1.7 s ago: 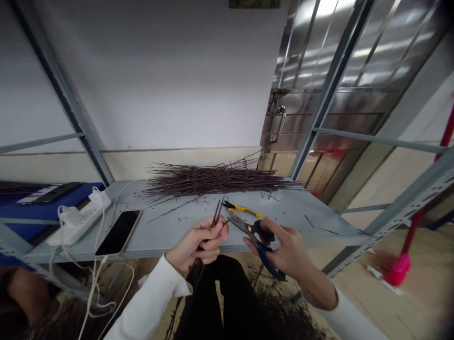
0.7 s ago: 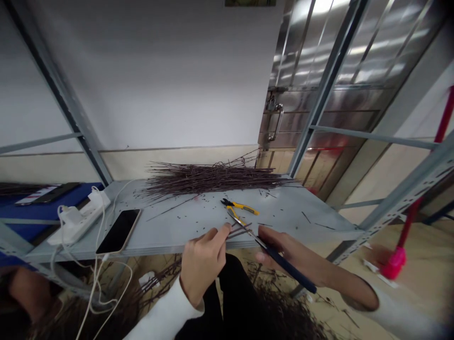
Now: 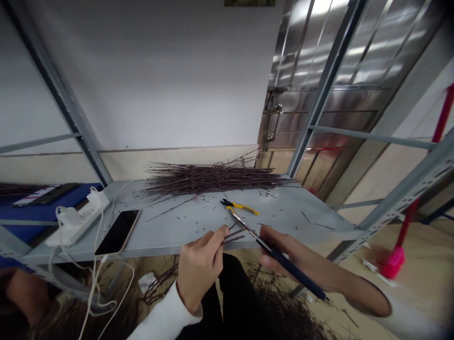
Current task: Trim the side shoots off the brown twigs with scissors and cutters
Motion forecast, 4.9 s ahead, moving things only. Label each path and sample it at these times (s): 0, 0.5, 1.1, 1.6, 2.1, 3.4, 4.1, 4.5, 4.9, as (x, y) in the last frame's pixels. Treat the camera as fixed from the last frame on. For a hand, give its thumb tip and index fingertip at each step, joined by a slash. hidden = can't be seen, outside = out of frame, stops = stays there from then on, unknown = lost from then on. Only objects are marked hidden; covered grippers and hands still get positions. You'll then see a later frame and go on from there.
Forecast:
dark blue-handled scissors: (274, 253) (271, 251) (273, 263) (282, 234) (272, 211) (277, 216) stops
yellow-handled cutters: (237, 208) (237, 208) (237, 208) (237, 208) (237, 208) (237, 234) (238, 231) (236, 233) (233, 226)
small bunch of branching brown twigs: (192, 259) (193, 259) (194, 260) (185, 251) (189, 253) (197, 257) (196, 262) (196, 254) (198, 254)
left hand: (215, 239)/(229, 232) (215, 238)/(230, 231) (212, 243)/(231, 233) (203, 225)/(209, 236) (200, 230)/(212, 244) (205, 217)/(205, 233) (212, 219)/(214, 236) (215, 220)/(217, 235) (216, 224)/(215, 237)
right hand: (257, 261)/(263, 254) (253, 254)/(270, 246) (250, 268)/(262, 270) (268, 235)/(284, 234) (267, 211)/(270, 208) (244, 253)/(228, 228) (240, 250)/(226, 232) (230, 247)/(229, 237) (236, 237)/(234, 218)

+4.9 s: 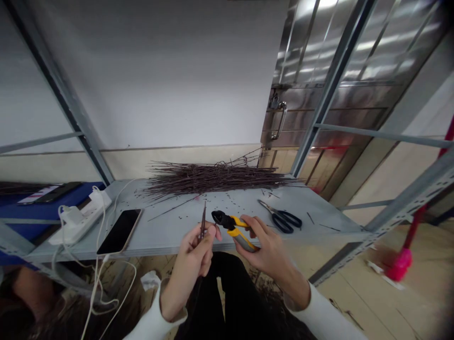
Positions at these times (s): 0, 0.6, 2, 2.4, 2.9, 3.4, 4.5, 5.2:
yellow-handled cutters: (236, 228) (238, 236) (246, 239) (251, 257) (255, 251) (256, 244) (252, 257) (254, 252)
left hand: (219, 226)/(217, 239) (223, 227)/(221, 241) (215, 231)/(217, 244) (226, 229)/(226, 244) (226, 226)/(225, 242) (228, 230)/(227, 249) (227, 230)/(226, 248) (235, 236)/(237, 255)
right hand: (239, 239)/(237, 219) (231, 243)/(228, 236) (249, 251)/(247, 242) (256, 285)/(247, 276) (247, 273)/(244, 262) (253, 253)/(251, 234) (250, 272)/(254, 267) (243, 266)/(239, 258)

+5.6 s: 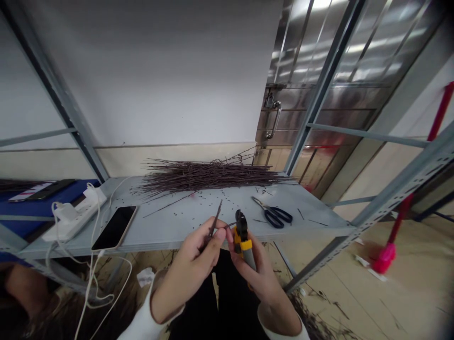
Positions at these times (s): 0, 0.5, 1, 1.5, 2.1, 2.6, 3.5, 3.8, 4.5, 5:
yellow-handled cutters: (244, 244) (251, 246) (252, 248) (243, 236) (241, 239) (237, 251) (250, 255) (251, 248) (248, 237) (255, 247)
small bunch of branching brown twigs: (201, 252) (196, 272) (201, 282) (200, 286) (210, 287) (174, 262) (203, 270) (208, 275) (203, 267) (206, 263)
left hand: (225, 229)/(227, 239) (233, 229)/(231, 246) (238, 235)/(234, 253) (233, 233)/(232, 248) (240, 231)/(236, 246) (224, 236)/(217, 250) (236, 245)/(236, 264) (235, 243)/(236, 261) (228, 245)/(229, 263) (221, 247)/(230, 260)
right hand: (231, 253)/(230, 245) (238, 248)/(241, 231) (243, 250)/(249, 231) (236, 239)/(237, 224) (225, 242)/(228, 252) (226, 261)/(232, 266) (231, 266)/(242, 277) (240, 250)/(239, 252) (261, 245)/(248, 235) (268, 255)/(254, 246)

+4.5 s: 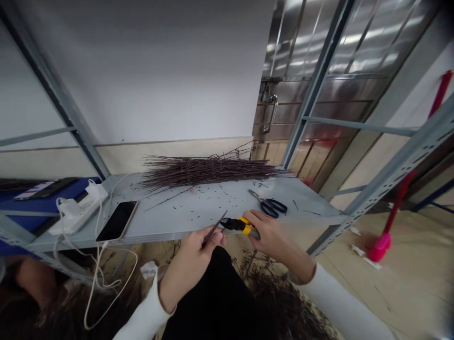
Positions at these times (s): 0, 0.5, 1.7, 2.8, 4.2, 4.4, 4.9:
yellow-handled cutters: (243, 227) (249, 235) (265, 226) (289, 197) stops
small bunch of branching brown twigs: (199, 250) (202, 248) (191, 246) (175, 235) (206, 194) (205, 197) (200, 215)
left hand: (221, 230)/(223, 247) (216, 233)/(224, 245) (219, 230)/(222, 248) (191, 198)/(197, 204) (189, 231)/(194, 225) (193, 230)/(192, 223) (191, 228)/(188, 227)
right hand: (255, 233)/(242, 224) (260, 241)/(248, 234) (254, 227)/(252, 235) (277, 198)/(284, 199) (200, 192)/(194, 193) (202, 192)/(197, 192) (230, 200)/(222, 201)

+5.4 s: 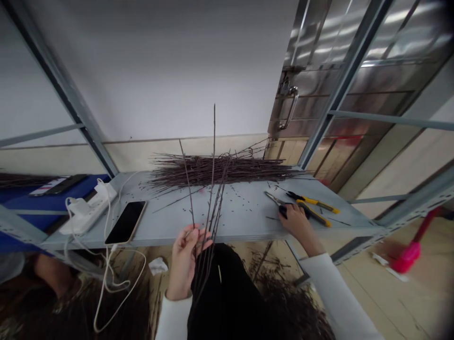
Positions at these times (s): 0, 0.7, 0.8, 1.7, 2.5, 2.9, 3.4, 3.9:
small bunch of branching brown twigs: (208, 219) (213, 207) (213, 209) (215, 223) (211, 225) (209, 225) (203, 230) (203, 229)
left hand: (200, 229)/(197, 226) (208, 207)/(205, 202) (206, 209)/(203, 204) (212, 234)/(211, 230) (211, 237)/(205, 235) (208, 239)/(203, 236) (201, 252)/(196, 248) (194, 254)/(195, 251)
right hand: (280, 212)/(279, 208) (212, 226)/(214, 228) (214, 226)/(214, 225) (215, 236)/(216, 235) (216, 234)/(218, 236) (212, 236)/(215, 239) (276, 213)/(273, 212) (285, 212)/(286, 207)

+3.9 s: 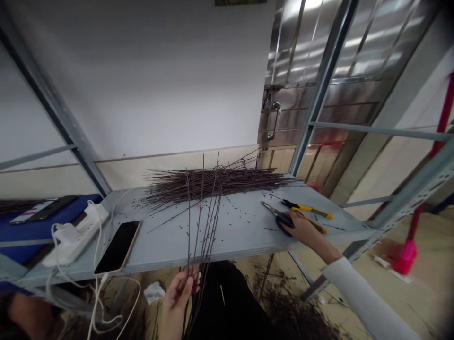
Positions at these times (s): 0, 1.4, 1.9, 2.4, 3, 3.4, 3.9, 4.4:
dark blue-handled scissors: (282, 219) (270, 240) (237, 250) (252, 246) (261, 252) (253, 258) (240, 255) (235, 255)
small bunch of branching brown twigs: (201, 247) hidden hidden (224, 255) (225, 227) (233, 228) (220, 248) (217, 248)
right hand: (283, 222)/(284, 217) (261, 232)/(252, 240) (225, 249)/(222, 255) (236, 239)/(232, 243) (245, 241)/(241, 244) (227, 256)/(228, 244) (220, 255)/(222, 250) (216, 254)/(220, 250)

